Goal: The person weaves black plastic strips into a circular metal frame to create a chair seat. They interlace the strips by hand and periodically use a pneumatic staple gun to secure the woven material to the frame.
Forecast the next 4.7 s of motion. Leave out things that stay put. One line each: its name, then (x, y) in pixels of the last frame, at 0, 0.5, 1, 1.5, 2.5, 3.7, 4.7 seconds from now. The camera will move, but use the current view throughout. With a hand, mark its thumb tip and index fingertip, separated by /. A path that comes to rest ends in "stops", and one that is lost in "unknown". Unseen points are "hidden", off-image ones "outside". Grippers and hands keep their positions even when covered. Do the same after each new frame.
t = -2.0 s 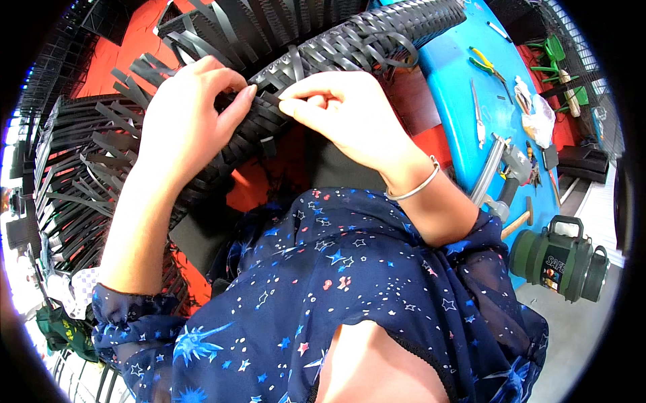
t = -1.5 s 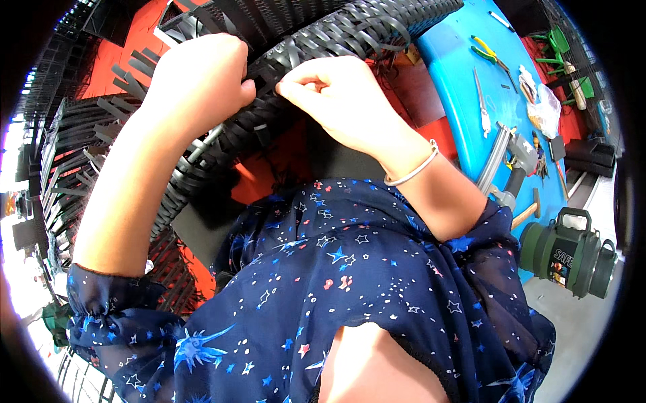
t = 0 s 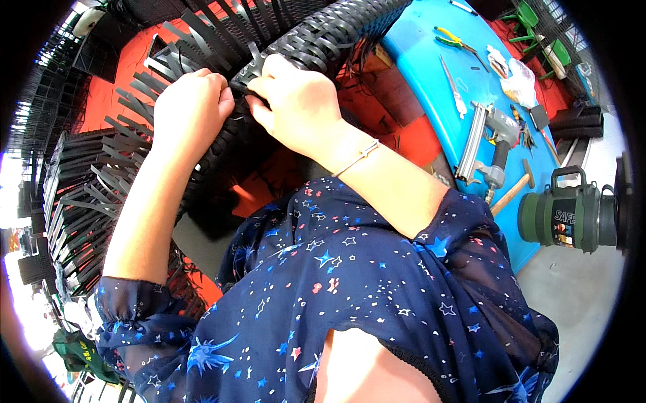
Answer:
left hand: (227, 91)/(218, 89) (231, 91)/(223, 92) (229, 89)/(222, 91) (237, 96)/(232, 90) (241, 110)/(239, 89) (240, 131)/(236, 101) (249, 133)/(249, 95)
right hand: (253, 100)/(256, 90) (256, 102)/(259, 101) (253, 101)/(260, 100) (255, 92)/(261, 90) (285, 106)/(273, 87) (291, 108)/(278, 88) (280, 102)/(273, 94)

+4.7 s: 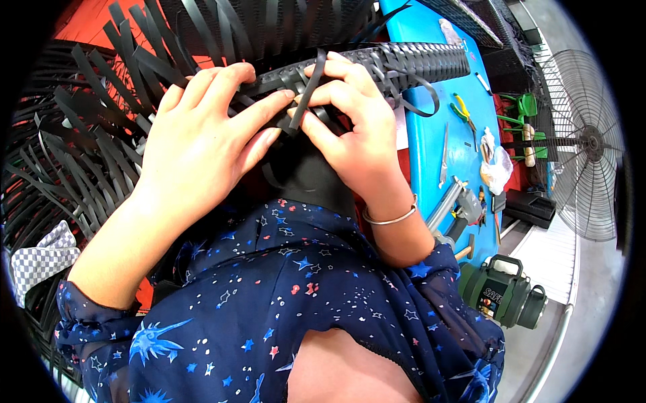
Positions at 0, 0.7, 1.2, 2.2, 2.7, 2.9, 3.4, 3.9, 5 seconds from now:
grey pneumatic staple gun: (463, 208) (463, 208) (455, 212) (467, 181) (307, 100) (294, 100) (289, 103) (254, 122) (483, 215)
left hand: (258, 132)/(281, 90) (252, 128)/(276, 90) (247, 117)/(273, 82) (265, 116)/(279, 85) (287, 114)/(295, 87) (290, 113)/(296, 86) (294, 110)/(300, 82) (293, 108)/(301, 80) (245, 116)/(248, 62)
right hand: (305, 113)/(306, 103) (482, 175)/(483, 171) (457, 214)/(449, 229) (480, 194)/(468, 174) (364, 98)/(392, 111) (359, 95)/(391, 106) (361, 91)/(389, 99) (358, 93)/(384, 103) (494, 211)/(483, 205)

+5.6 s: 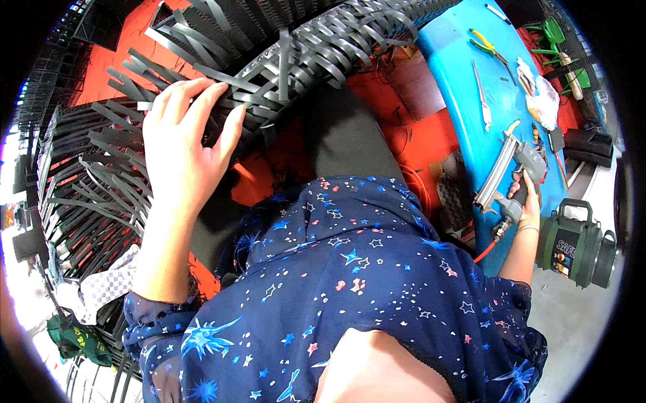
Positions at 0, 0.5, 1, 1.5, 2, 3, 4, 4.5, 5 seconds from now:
grey pneumatic staple gun: (517, 169) (517, 171) (527, 184) stops
left hand: (232, 111)/(222, 86) (244, 103)/(247, 70) (247, 102)/(250, 66) (255, 97)/(260, 54) (255, 98)/(248, 40) (249, 105)/(250, 55) (243, 126)/(257, 81) (246, 117)/(260, 76) (235, 107)/(254, 73)
right hand: (524, 171)/(516, 176) (522, 172)/(516, 181) (497, 132)/(498, 131) (300, 108)/(303, 83) (304, 126)/(306, 95) (293, 136)/(290, 115) (297, 144)/(294, 126) (352, 147)/(356, 123) (526, 176)/(523, 187)

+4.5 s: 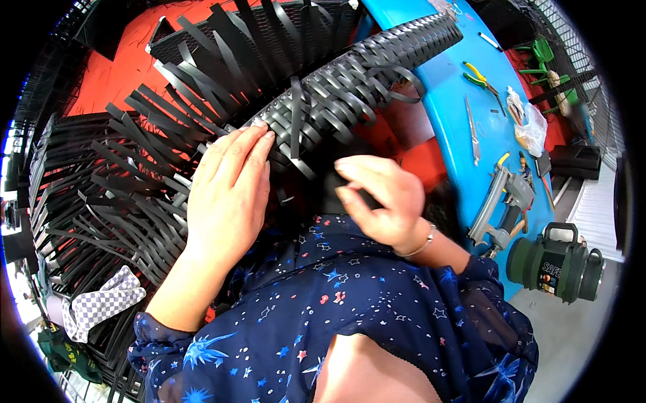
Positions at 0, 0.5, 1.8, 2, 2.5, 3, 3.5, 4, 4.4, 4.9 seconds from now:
grey pneumatic staple gun: (511, 199) (511, 199) (509, 159) (442, 109) (285, 84) (285, 82) (430, 79) (497, 204) (498, 198) (502, 189)
left hand: (258, 166)/(267, 133) (249, 156)/(263, 128) (290, 153)/(294, 128) (293, 152)/(296, 125) (312, 151)/(314, 121) (312, 151)/(316, 122) (300, 149)/(304, 121) (261, 169)/(257, 134) (261, 168)/(252, 133) (265, 166)/(252, 127)
right hand: (344, 186)/(343, 167) (521, 190)/(520, 201) (510, 170)/(507, 163) (470, 148)/(461, 126) (366, 112)/(383, 114) (367, 113)/(386, 115) (457, 111)/(443, 101) (508, 203)/(495, 199) (506, 199)/(501, 210) (474, 159)/(479, 152)

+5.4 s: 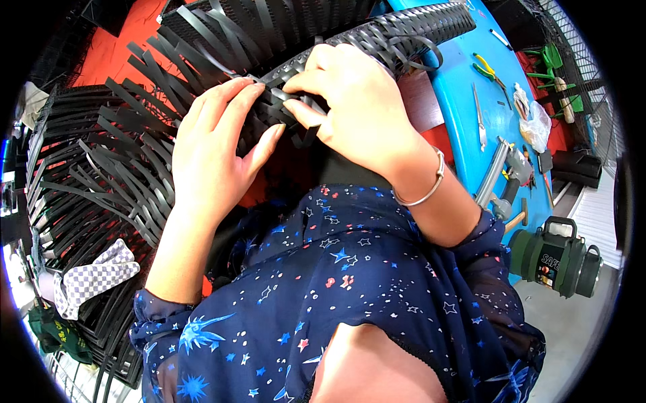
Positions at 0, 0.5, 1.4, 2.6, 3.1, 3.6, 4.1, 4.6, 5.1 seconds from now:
grey pneumatic staple gun: (510, 174) (510, 174) (510, 174) (510, 174) (510, 174) (510, 174) (514, 178) (510, 176) (516, 138)
black plastic weaving strip: (291, 100) (308, 107) (299, 116) (299, 114) (304, 103) stops
left hand: (271, 128)/(258, 87) (270, 127)/(260, 88) (267, 129)/(261, 91) (273, 133)/(274, 98) (274, 127)/(281, 93) (261, 129)/(273, 93) (271, 127)/(276, 95) (280, 125)/(283, 95) (295, 122)/(294, 93)
right hand: (293, 101)/(297, 91) (307, 113)/(307, 105) (291, 123)/(309, 114) (294, 125)/(309, 120) (453, 133)/(460, 131) (517, 198)/(514, 210) (510, 188)/(506, 206) (515, 173)/(502, 176) (530, 155)/(521, 127)

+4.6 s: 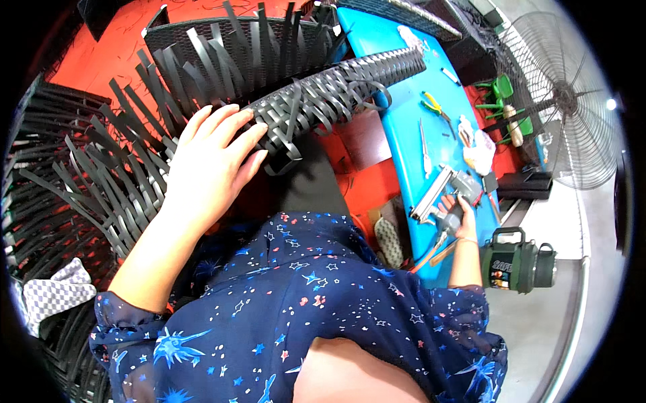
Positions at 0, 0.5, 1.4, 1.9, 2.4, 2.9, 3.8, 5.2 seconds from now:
grey pneumatic staple gun: (453, 193) (443, 150) (332, 82) (333, 80) (360, 88) (459, 174) (460, 207) (455, 201)
black plastic weaving strip: (280, 138) (280, 138) (280, 138) (280, 138) (280, 138) (280, 138) (280, 138) (258, 152)
left hand: (254, 152)/(259, 125) (266, 151)/(268, 124) (282, 149)/(284, 120) (280, 147)/(285, 118) (278, 145)/(281, 119) (250, 159)/(244, 118) (237, 161)/(231, 122) (235, 160)/(229, 120)
right hand: (460, 194)/(448, 198) (469, 173)/(462, 151) (360, 146)/(348, 122) (360, 141)/(356, 125) (354, 132)/(366, 137) (461, 189)/(450, 175) (464, 214)/(472, 222) (262, 183)/(275, 173)

